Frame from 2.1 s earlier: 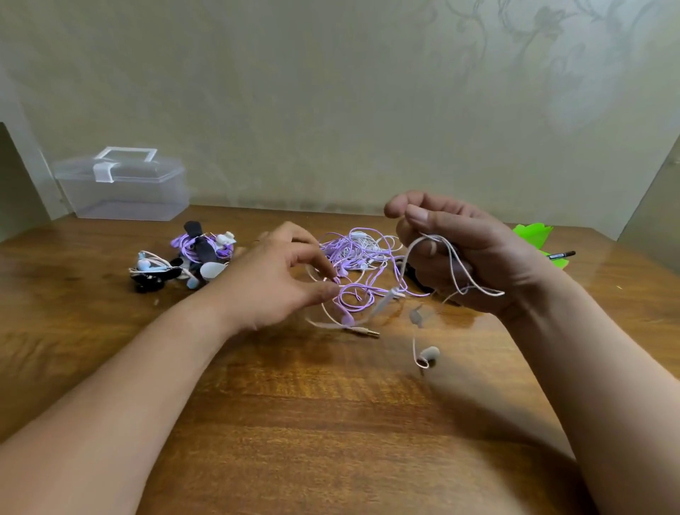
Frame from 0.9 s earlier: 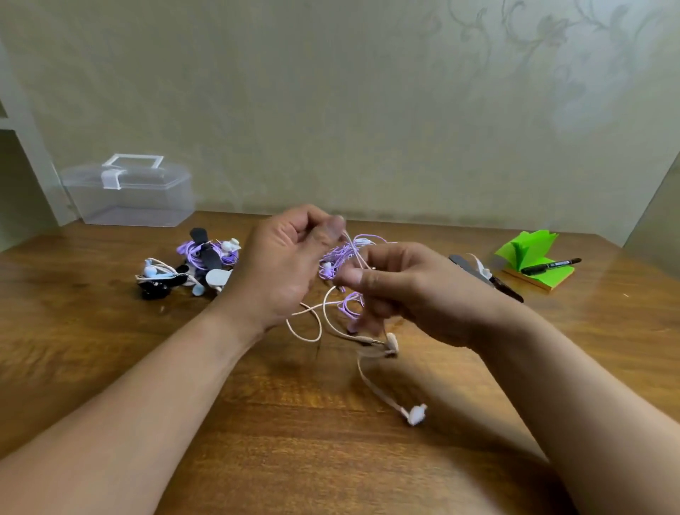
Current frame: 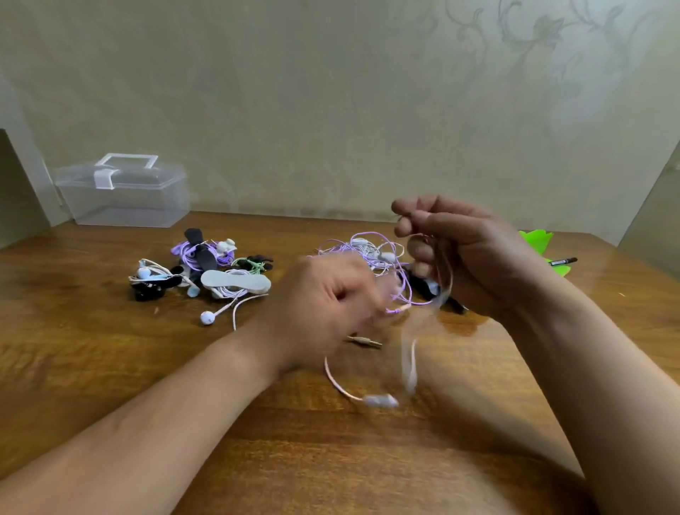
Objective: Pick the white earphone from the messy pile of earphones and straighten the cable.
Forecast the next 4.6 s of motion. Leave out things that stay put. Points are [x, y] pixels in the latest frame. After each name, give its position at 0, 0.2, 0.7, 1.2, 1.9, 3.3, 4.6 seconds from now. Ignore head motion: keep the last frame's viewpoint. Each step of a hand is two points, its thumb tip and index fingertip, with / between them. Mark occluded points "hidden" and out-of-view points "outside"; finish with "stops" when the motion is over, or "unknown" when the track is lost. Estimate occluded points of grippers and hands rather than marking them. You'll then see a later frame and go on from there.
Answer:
white earphone: [409, 329] [401, 346] [369, 322] [355, 304] [378, 299] [326, 243] [332, 253]
left hand: [389, 282]/[370, 312] [377, 245]/[363, 210] [374, 283]/[384, 297] [349, 254]/[364, 219] [372, 299]/[397, 272] [316, 225]/[331, 197] [326, 252]/[341, 219]
right hand: [411, 219]/[395, 214] [407, 237]/[391, 224] [412, 220]/[409, 213] [367, 252]/[358, 266] [389, 241]/[384, 242] [352, 255]/[339, 288] [347, 274]/[356, 293]

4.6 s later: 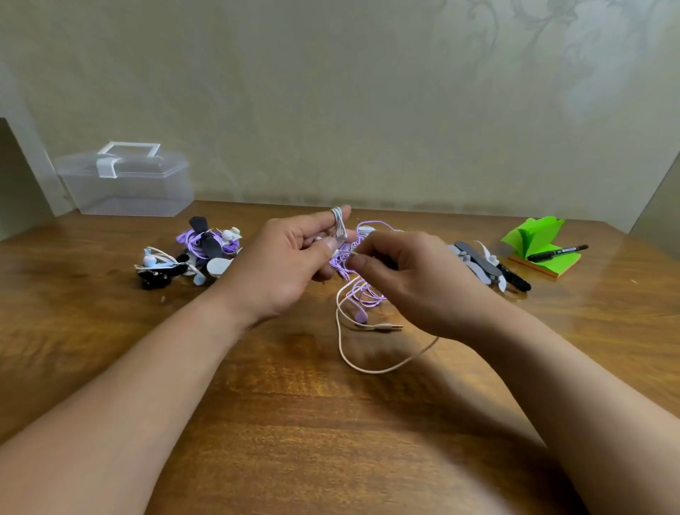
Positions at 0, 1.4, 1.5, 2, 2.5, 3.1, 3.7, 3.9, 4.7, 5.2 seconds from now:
white earphone: [340, 239] [351, 233] [341, 229] [354, 260] [379, 267] [347, 256] [322, 219] [336, 230] [349, 253] [357, 246]
left hand: [334, 238]/[349, 204] [343, 241]/[363, 207] [341, 239]/[351, 203] [345, 260]/[370, 248] [372, 293]/[397, 261] [335, 276]/[361, 265] [322, 211]/[346, 198] [343, 245]/[352, 213] [353, 267]/[354, 274] [357, 255]/[384, 260]
right hand: [355, 259]/[364, 279] [352, 262]/[350, 285] [350, 265]/[352, 290] [366, 258]/[387, 270] [389, 229]/[390, 242] [360, 258]/[377, 278] [350, 257]/[335, 271] [345, 262]/[345, 283] [360, 269]/[366, 287] [381, 239]/[379, 258]

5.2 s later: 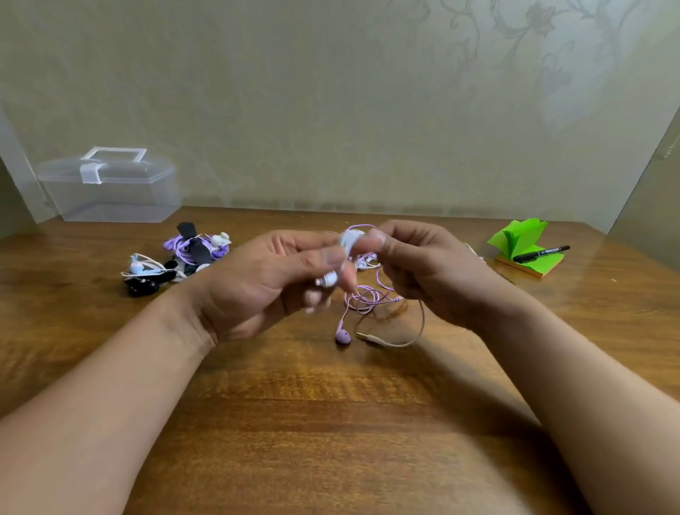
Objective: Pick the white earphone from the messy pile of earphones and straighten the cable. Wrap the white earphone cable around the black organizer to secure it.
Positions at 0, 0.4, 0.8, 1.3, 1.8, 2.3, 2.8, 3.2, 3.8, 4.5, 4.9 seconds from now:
white earphone: [346, 250] [324, 233] [360, 279] [328, 223] [339, 261] [326, 236] [343, 234] [362, 234] [343, 230] [359, 223] [376, 228]
black cable organizer: hidden hidden hidden hidden hidden [418, 269] [407, 254] [427, 223] [393, 255] [394, 255] [402, 257]
left hand: [346, 258]/[373, 263] [328, 246]/[341, 225] [353, 293]/[356, 311] [330, 235]/[343, 218] [345, 274]/[327, 287] [330, 239]/[339, 256] [351, 233]/[358, 243] [364, 233]/[370, 243] [347, 224]/[354, 235] [356, 228]/[354, 244] [374, 233]/[364, 256]
right hand: [369, 243]/[368, 261] [339, 270]/[337, 288] [365, 255]/[378, 262] [341, 270]/[325, 277] [345, 264]/[362, 266] [439, 230]/[430, 231] [417, 255]/[423, 245] [425, 220]/[431, 217] [371, 233]/[374, 255] [374, 233]/[379, 253] [392, 206]/[389, 249]

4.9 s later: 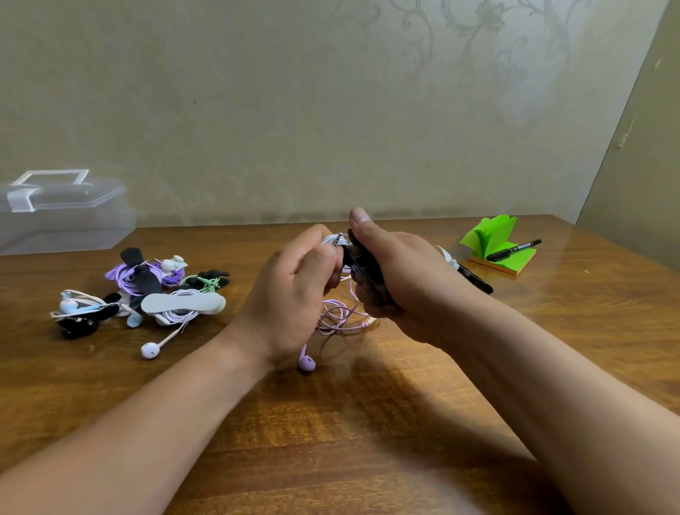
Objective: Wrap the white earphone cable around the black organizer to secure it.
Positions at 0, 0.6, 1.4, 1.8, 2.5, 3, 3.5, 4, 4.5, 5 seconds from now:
white earphone: [335, 241] [362, 242] [329, 266] [323, 256] [319, 242] [322, 251] [315, 274] [326, 275] [320, 253] [319, 249]
black cable organizer: [367, 270] [376, 245] [340, 234] [343, 251] [340, 243] [340, 241] [341, 265] [346, 286] [341, 278] [339, 253]
left hand: [333, 247]/[325, 273] [360, 249]/[350, 267] [333, 220]/[345, 244] [326, 261]/[335, 256] [328, 248]/[338, 236] [332, 238]/[343, 243] [319, 245]/[336, 262] [332, 255]/[332, 273] [319, 248]/[322, 268] [326, 251]/[327, 262]
right hand: [353, 215]/[353, 262] [376, 180]/[371, 228] [332, 234]/[326, 233] [340, 239]/[340, 245] [338, 239]/[337, 243] [335, 235]/[336, 242] [335, 244]/[323, 255] [332, 248]/[345, 261] [320, 259]/[340, 258] [336, 261]/[348, 263]

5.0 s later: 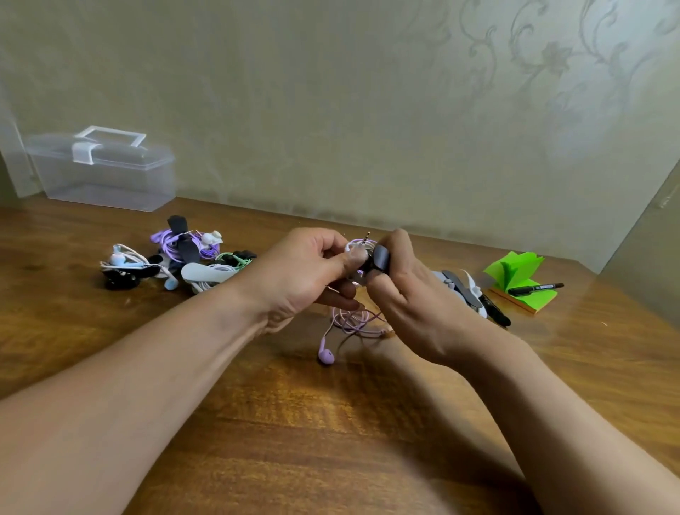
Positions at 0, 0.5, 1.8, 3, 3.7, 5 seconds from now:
white earphone: [359, 253] [342, 260] [354, 276] [355, 283] [362, 287] [361, 274]
black cable organizer: [378, 260] [357, 269] [364, 274] [340, 290] [348, 288] [367, 284]
left hand: [364, 255]/[363, 266] [347, 264]/[344, 262] [358, 244]/[370, 255] [370, 258]/[376, 268] [356, 266]/[379, 268] [374, 281]/[393, 280]
right hand: [372, 267]/[385, 271] [372, 272]/[370, 254] [379, 251]/[378, 256] [392, 247]/[389, 251] [377, 259]/[376, 261] [371, 270]/[380, 269]

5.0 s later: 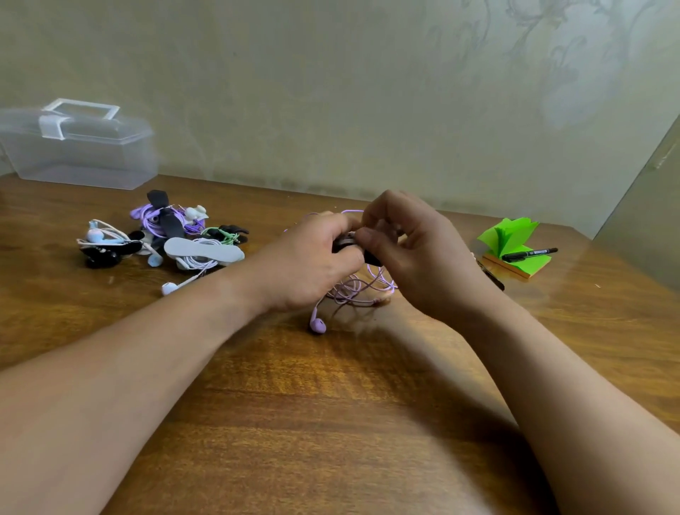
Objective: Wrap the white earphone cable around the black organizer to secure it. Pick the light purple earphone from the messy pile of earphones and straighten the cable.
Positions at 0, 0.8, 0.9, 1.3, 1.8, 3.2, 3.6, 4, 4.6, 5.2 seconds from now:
white earphone: [350, 236] [266, 199] [231, 193] [192, 210] stops
black cable organizer: [356, 246] [288, 209] [251, 199] [231, 206] [205, 215] [205, 215] [205, 215] [205, 215] [205, 215] hidden
light purple earphone: [351, 289] [351, 289] [351, 289] [351, 289] [355, 277] [270, 188] [252, 193] [257, 189] [358, 224] [303, 227]
light purple earphone: hidden [323, 238] [323, 238] [323, 238] [323, 238] [350, 267] [342, 265] [362, 255] [395, 239] [377, 331]
left hand: [364, 247]/[384, 245] [291, 209]/[283, 203] [257, 203]/[244, 192] [281, 211]/[286, 200] [367, 284]/[365, 294] [249, 99]/[282, 138] [226, 103]/[252, 135] [235, 88]/[268, 124] [352, 164]/[331, 191] [343, 160]/[344, 194]
right hand: [362, 235]/[371, 234] [347, 238]/[352, 225] [347, 236]/[350, 224] [406, 214]/[389, 206] [423, 220]/[400, 216] [360, 206]/[365, 195] [383, 219]/[378, 225] [283, 296]/[279, 267] [426, 166]/[414, 164] [409, 194]/[399, 185]

